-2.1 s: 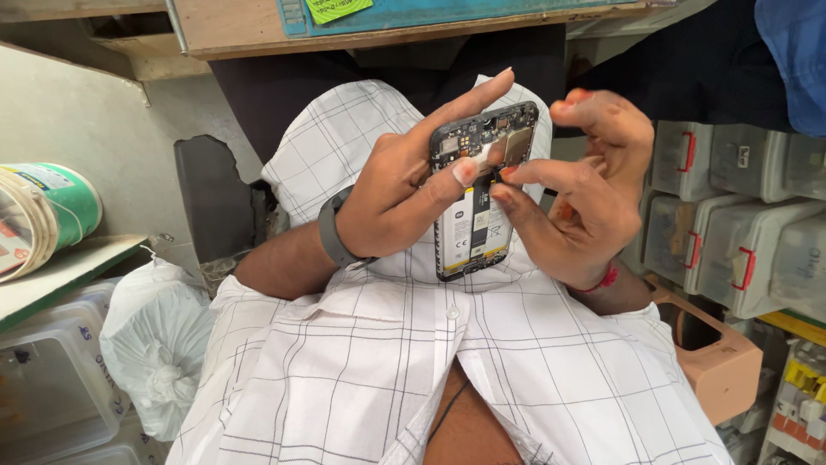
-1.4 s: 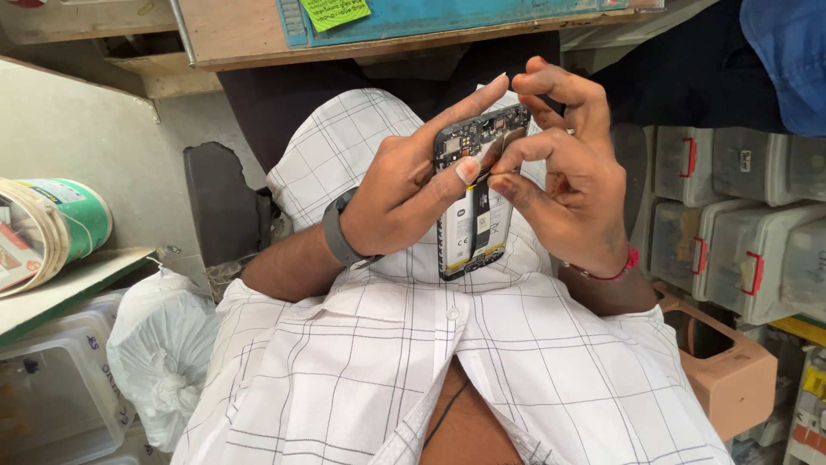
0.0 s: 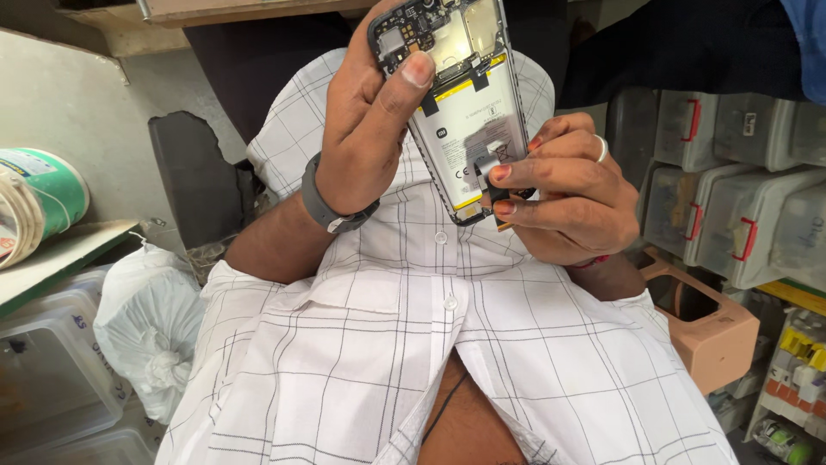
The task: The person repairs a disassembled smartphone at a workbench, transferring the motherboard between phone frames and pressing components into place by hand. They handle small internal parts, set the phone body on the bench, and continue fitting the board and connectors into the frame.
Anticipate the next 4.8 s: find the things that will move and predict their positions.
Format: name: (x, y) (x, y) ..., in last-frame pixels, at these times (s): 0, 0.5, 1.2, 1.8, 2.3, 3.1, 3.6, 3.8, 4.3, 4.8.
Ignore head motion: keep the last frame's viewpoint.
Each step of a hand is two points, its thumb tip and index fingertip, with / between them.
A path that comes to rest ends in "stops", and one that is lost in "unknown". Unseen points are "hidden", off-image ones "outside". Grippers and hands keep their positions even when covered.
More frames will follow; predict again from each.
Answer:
opened smartphone frame with white battery: (460, 112) (453, 110) (489, 120) (488, 124) (492, 129) (483, 141) (480, 155) (480, 159) (471, 150) (482, 163)
phone motherboard with metal shields: (439, 36) (428, 27) (436, 89) (449, 109) (452, 116) (444, 118) (447, 132) (449, 136) (450, 135) (447, 124)
left hand: (412, 68)/(430, 16) (394, 59)/(421, 27) (462, 155)/(464, 18) (481, 171)/(470, 43) (474, 174)/(467, 45) (474, 174)/(473, 47) (475, 181)/(467, 46) (475, 179)/(466, 47) (472, 178)/(467, 44) (469, 174)/(461, 45)
right hand: (486, 208)/(507, 215) (577, 146)/(600, 111) (536, 168)/(571, 123) (464, 235)/(495, 192) (458, 232)/(497, 195) (465, 240)/(505, 197) (471, 219)/(519, 190) (460, 216)/(509, 191) (443, 210)/(485, 188) (554, 199)/(576, 157)

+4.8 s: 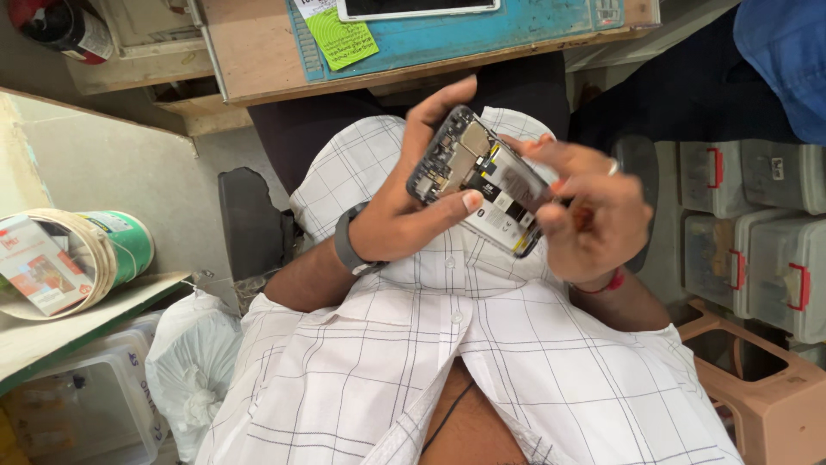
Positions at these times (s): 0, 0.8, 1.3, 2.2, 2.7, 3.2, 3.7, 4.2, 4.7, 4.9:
opened smartphone frame with white battery: (484, 186) (479, 212) (487, 216) (492, 219) (496, 222) (498, 227) (497, 225) (498, 230) (499, 217) (502, 215)
phone motherboard with metal shields: (452, 155) (471, 162) (480, 167) (491, 169) (495, 177) (498, 188) (493, 189) (494, 194) (515, 217) (518, 238)
left hand: (473, 196)/(459, 93) (483, 193)/(486, 117) (485, 199)/(490, 124) (487, 203)/(500, 138) (485, 207)/(503, 144) (491, 229)/(515, 151) (495, 234)/(508, 148) (498, 236)/(515, 150) (491, 232)/(509, 146) (493, 238)/(500, 157)
right hand: (544, 209)/(564, 176) (498, 180)/(500, 124) (507, 186)/(514, 131) (518, 191)/(527, 137) (520, 200)/(537, 145) (519, 196)/(548, 167) (500, 184)/(522, 171) (507, 182)/(531, 172) (527, 219)/(568, 218) (530, 268)/(570, 268)

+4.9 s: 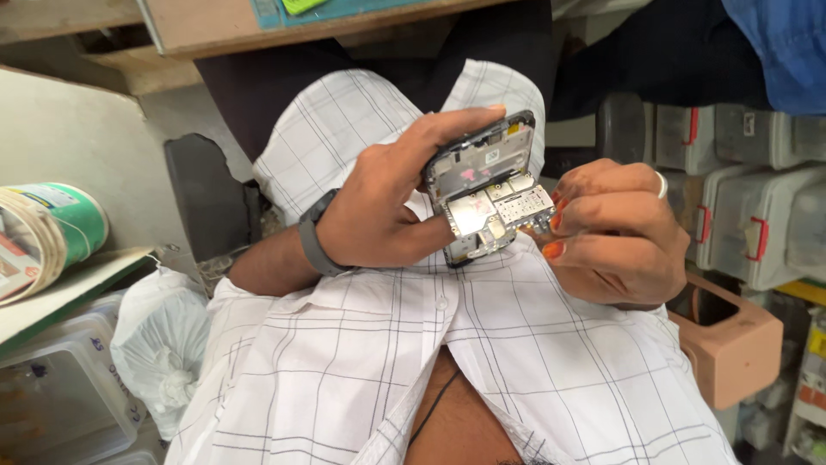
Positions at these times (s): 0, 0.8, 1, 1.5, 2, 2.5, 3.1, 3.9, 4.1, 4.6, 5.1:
opened smartphone frame with white battery: (481, 187) (479, 189) (479, 188) (479, 184) outside outside outside outside outside outside outside
phone motherboard with metal shields: (499, 212) (498, 220) (497, 218) (482, 134) outside outside outside outside outside outside outside
left hand: (472, 211)/(479, 120) (476, 213)/(475, 111) (479, 213)/(477, 112) (479, 184)/(496, 102) outside outside outside outside outside outside outside
right hand: (513, 245)/(556, 246) (524, 262)/(558, 258) (519, 258)/(557, 255) (512, 149)/(568, 112) (455, 70)/outside outside outside outside outside outside outside

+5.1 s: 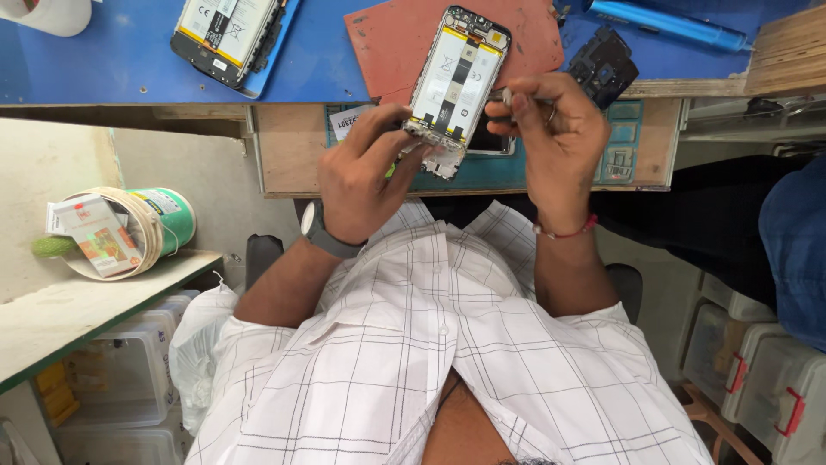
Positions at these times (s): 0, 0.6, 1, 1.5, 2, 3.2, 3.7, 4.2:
phone motherboard with metal shields: (432, 133) (434, 120) (433, 115) (431, 117) (431, 119) (446, 126) stops
small metal phone component with flex: (507, 97) (475, 122) (473, 120) (465, 119) (461, 125) (460, 132) hidden hidden
left hand: (424, 148)/(414, 137) (439, 128)/(437, 85) (439, 126)/(441, 99) (436, 127)/(440, 103) (446, 131)/(443, 105) (442, 136)/(449, 115) (447, 144)/(451, 119) (447, 144)/(446, 124)
right hand: (517, 94)/(513, 86) (478, 129)/(502, 101) (470, 128)/(507, 94) (461, 125)/(512, 85) (462, 128)/(515, 98) (466, 138)/(492, 109) (465, 143)/(492, 116) (465, 148)/(495, 123)

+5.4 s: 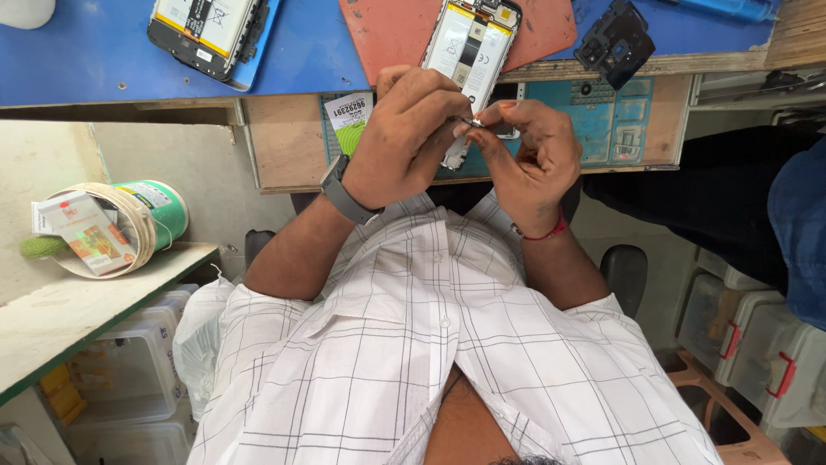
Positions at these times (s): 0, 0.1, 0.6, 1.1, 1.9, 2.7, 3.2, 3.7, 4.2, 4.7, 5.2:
opened smartphone frame with white battery: (465, 71) (465, 71) (465, 71) (465, 71) (465, 71) (465, 71) (465, 71) (464, 94) (455, 89) (426, 209) (428, 309)
phone motherboard with metal shields: (465, 121) (460, 120) (455, 137) (461, 141) (447, 107) (448, 107) (440, 110) (432, 153) (427, 147) (372, 214) (428, 306)
left hand: (458, 130)/(464, 109) (459, 129)/(463, 108) (461, 146)/(460, 128) (459, 147)/(463, 132) (448, 116)/(446, 90) (450, 113)/(451, 93) (449, 120)/(449, 84) (397, 170)/(391, 147) (423, 155)/(423, 141) (364, 216)/(372, 192) (419, 333)/(438, 284)
right hand: (479, 133)/(510, 108) (479, 133)/(511, 103) (477, 147)/(509, 118) (474, 147)/(503, 121) (472, 116)/(501, 71) (470, 106)/(508, 75) (462, 115)/(497, 84) (444, 185)/(443, 184) (500, 148)/(514, 129) (490, 219)/(494, 167) (453, 347)/(477, 288)

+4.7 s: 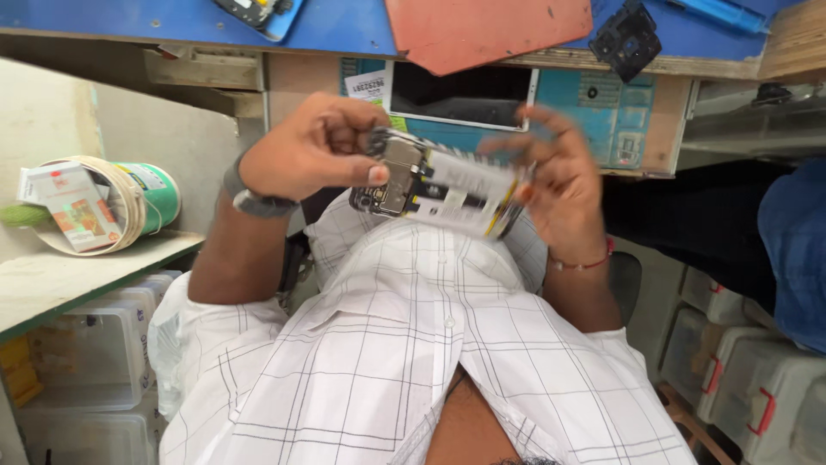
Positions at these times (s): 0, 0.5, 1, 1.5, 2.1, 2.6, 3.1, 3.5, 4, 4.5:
opened smartphone frame with white battery: (439, 187) (432, 308) (438, 372) (444, 355) (431, 375) (432, 362) (425, 360) stops
phone motherboard with metal shields: (387, 174) (441, 280) (449, 370) (460, 342) (442, 363) (443, 350) (434, 351) (434, 350) (432, 347) (432, 337)
left hand: (380, 173)/(390, 151) (428, 311)/(454, 256) (406, 373)/(447, 344) (411, 342)/(451, 306) (438, 383)/(442, 329) (432, 353)/(443, 307) (415, 361)/(438, 316) (411, 348)/(435, 309) (414, 360)/(436, 308) (426, 355)/(446, 310)
right hand: (516, 189)/(522, 135) (459, 336)/(491, 270) (476, 386)/(496, 358) (502, 351)/(519, 338) (489, 352)/(526, 357) (484, 346)/(511, 340) (461, 350)/(472, 332) (461, 350)/(471, 334) (460, 345)/(470, 332) (457, 342)/(468, 325)

